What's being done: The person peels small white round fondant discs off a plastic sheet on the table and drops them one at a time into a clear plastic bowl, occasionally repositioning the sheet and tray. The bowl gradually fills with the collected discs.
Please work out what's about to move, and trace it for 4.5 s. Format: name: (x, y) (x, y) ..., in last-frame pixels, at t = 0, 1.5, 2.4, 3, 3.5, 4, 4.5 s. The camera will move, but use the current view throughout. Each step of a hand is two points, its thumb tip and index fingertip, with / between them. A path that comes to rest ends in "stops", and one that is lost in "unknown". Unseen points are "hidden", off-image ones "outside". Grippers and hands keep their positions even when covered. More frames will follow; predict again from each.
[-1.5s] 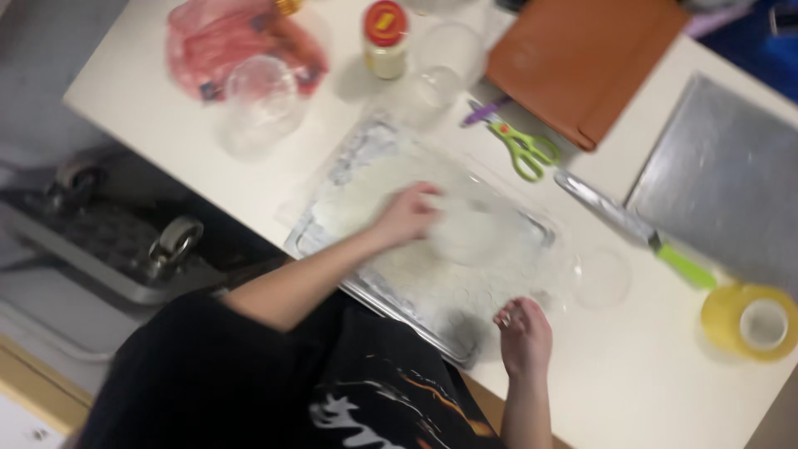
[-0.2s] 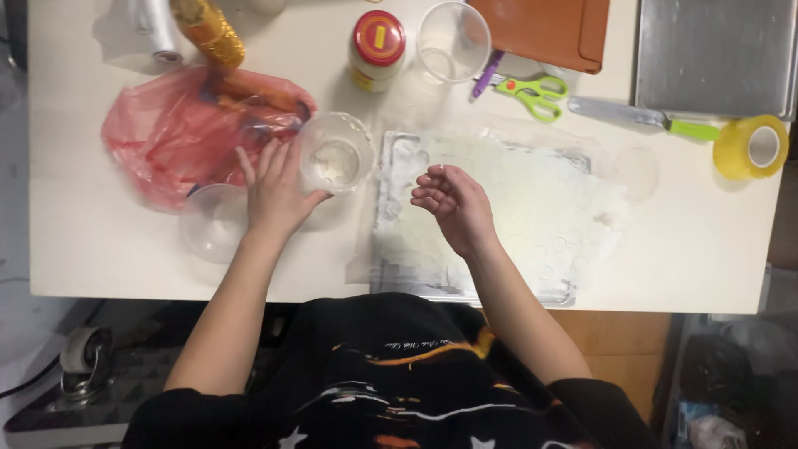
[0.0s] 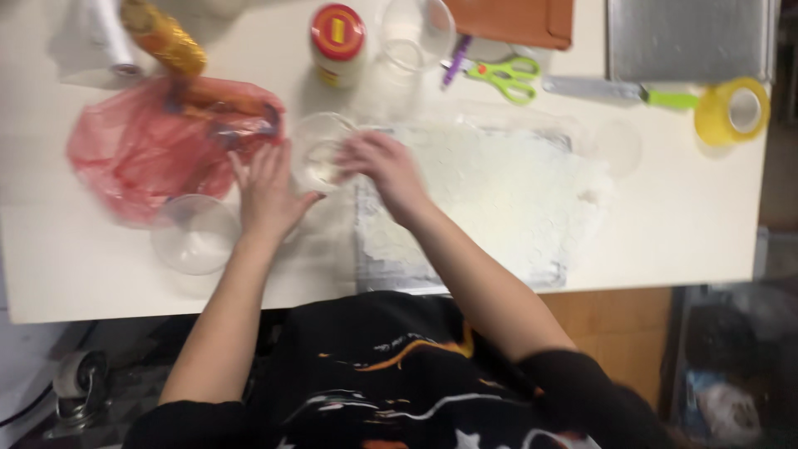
metal baking tray: (463, 210) (463, 210) (602, 227) (709, 247) (751, 44) outside (662, 24)
plastic sheet coated with white fondant: (480, 203) (479, 205) (446, 210) (426, 193) (422, 197) (425, 217) (460, 207)
left hand: (324, 196)/(285, 135) (308, 207)/(306, 216) (298, 203)/(295, 208) (288, 202)/(287, 209) (285, 215)/(284, 225) (292, 233)/(287, 241) (326, 238)/(319, 245)
right hand: (356, 141)/(343, 139) (553, 241)/(541, 232) (633, 246)/(620, 255) (707, 314)/(683, 314) outside/(781, 87) (774, 4)/(774, 20) (629, 137)/(625, 133)

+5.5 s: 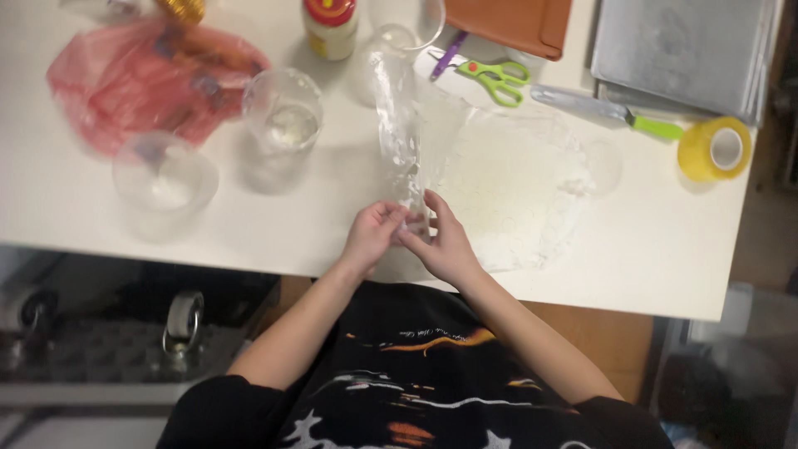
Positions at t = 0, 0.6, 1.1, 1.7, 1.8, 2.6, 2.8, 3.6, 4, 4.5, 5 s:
plastic sheet coated with white fondant: (486, 181) (508, 178) (483, 181) (463, 183) (463, 183) (463, 183) (463, 183) (481, 182) stops
small white fondant disc: hidden hidden (448, 213) (336, 161) (318, 164) (296, 198) (290, 208) stops
left hand: (402, 208)/(407, 213) (437, 220)/(437, 227) (365, 210)/(365, 214) (243, 204)/(223, 199) (183, 194)/(154, 197) (252, 212)/(257, 207) (327, 240)/(320, 231) (373, 218)/(381, 225) (398, 226)/(396, 232) (403, 228)/(401, 235) (381, 223)/(390, 224)
right hand: (403, 234)/(428, 191) (472, 224)/(468, 213) (474, 195)/(455, 193) (347, 133)/(331, 137) (327, 135)/(308, 140) (302, 115)/(298, 84) (387, 156)/(387, 143) (399, 257)/(419, 230) (411, 240)/(422, 217) (420, 243)/(421, 235) (409, 203)/(406, 200)

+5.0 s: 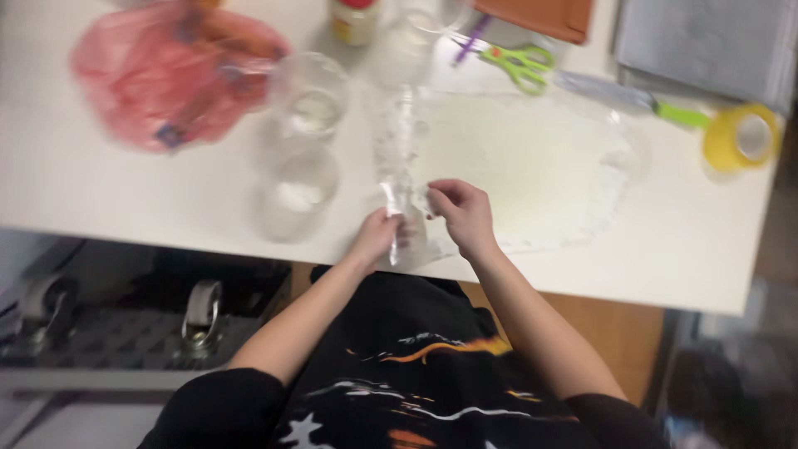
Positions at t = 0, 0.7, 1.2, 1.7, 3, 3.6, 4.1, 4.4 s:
left hand: (401, 212)/(409, 214) (356, 222)/(362, 222) (306, 232)/(315, 231) (302, 227)/(312, 227) (269, 202)/(263, 191) (277, 196)/(283, 186) (318, 209)/(323, 207) (379, 215)/(366, 199)
right hand: (431, 192)/(428, 189) (326, 175)/(321, 168) (307, 186)/(307, 171) (307, 184)/(302, 175) (295, 190)/(289, 182) (287, 178)/(289, 171) (334, 79)/(316, 67) (350, 97)/(344, 84)

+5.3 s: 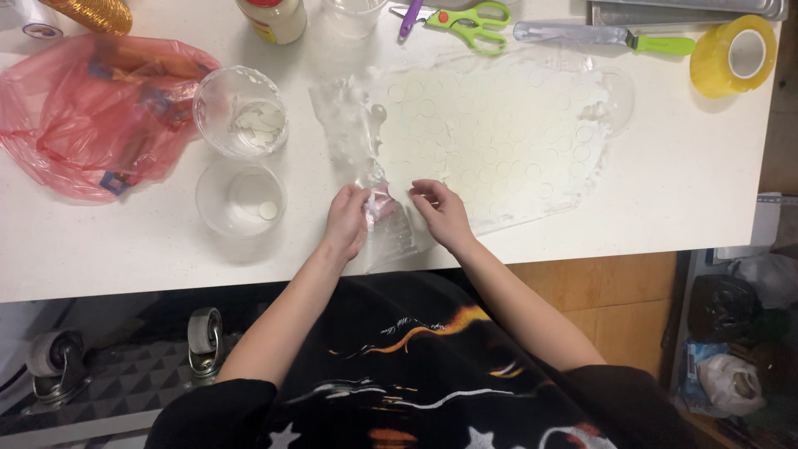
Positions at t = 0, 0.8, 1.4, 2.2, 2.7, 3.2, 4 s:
plastic sheet coated with white fondant: (474, 147) (483, 144) (495, 137) (495, 142) (470, 143) (476, 140) (476, 140)
small white fondant disc: hidden hidden hidden (479, 157) (476, 165) (412, 185) (305, 166)
small white fondant disc: hidden hidden hidden hidden (483, 183) (435, 197) (339, 175)
left hand: (368, 185)/(369, 190) (395, 193)/(414, 183) (430, 198)/(423, 201) (442, 199)/(431, 202) (375, 193)/(381, 194) (395, 184)/(394, 172) (292, 152)/(305, 153)
right hand: (413, 195)/(411, 181) (420, 191)/(429, 170) (453, 171)/(457, 160) (477, 163)/(489, 168) (491, 148)/(485, 152) (416, 172)/(425, 173) (310, 150)/(313, 155)

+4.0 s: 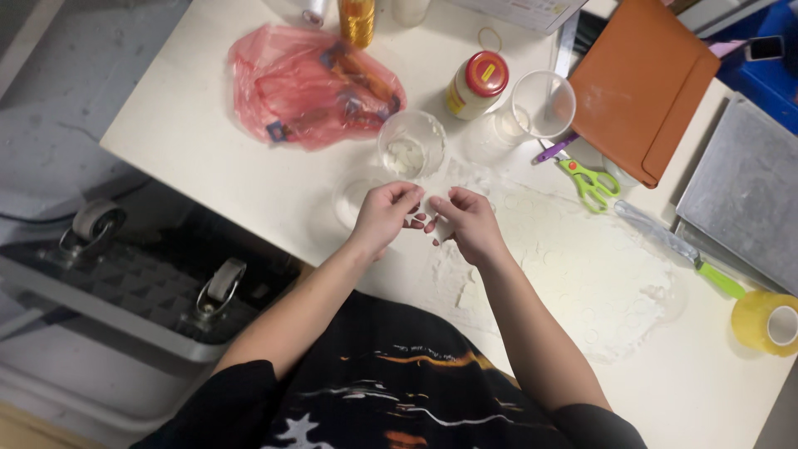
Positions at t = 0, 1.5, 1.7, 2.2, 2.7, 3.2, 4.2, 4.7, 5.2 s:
small white fondant disc: (424, 208) (368, 193) stops
small white fondant disc: (443, 229) (431, 179) (437, 177) (431, 167) (433, 160) (446, 166) (454, 169) (387, 209) (358, 215)
left hand: (418, 192)/(425, 198) (372, 174)/(368, 169) (372, 213)/(365, 190) (419, 177)/(421, 171) (417, 163)/(420, 170) (419, 152)/(408, 133) (421, 167)/(419, 162) (340, 180)/(339, 163) (368, 245)/(368, 237)
right hand: (435, 199)/(433, 204) (425, 151)/(418, 156) (429, 156)/(433, 151) (451, 150)/(436, 139) (434, 162)/(430, 163) (448, 168)/(444, 168) (456, 174)/(456, 172) (394, 211)/(394, 199) (474, 233)/(475, 225)

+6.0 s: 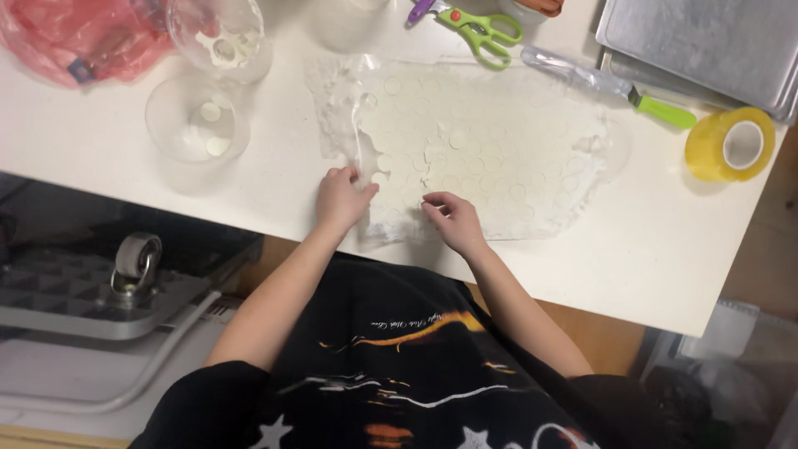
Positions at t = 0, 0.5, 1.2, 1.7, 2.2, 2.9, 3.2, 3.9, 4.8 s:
plastic sheet coated with white fondant: (468, 152) (487, 144) (484, 145) (489, 142) (494, 143) (492, 149) (481, 150) (472, 143) (472, 143)
small white fondant disc: hidden hidden hidden hidden hidden (456, 210) (478, 193) (371, 182) (205, 162)
left hand: (379, 184)/(356, 168) (388, 175)/(394, 173) (384, 177)/(387, 177) (410, 172)/(412, 178) (413, 172)/(415, 176) (426, 174)/(421, 178) (389, 167)/(386, 165) (360, 172)/(362, 179) (195, 165)/(212, 160)
right hand: (423, 204)/(423, 196) (397, 188)/(406, 165) (410, 187)/(410, 174) (425, 182)/(433, 166) (464, 172)/(459, 158) (448, 210)/(455, 196) (476, 183)/(468, 185) (378, 182)/(379, 188) (271, 56)/(286, 49)

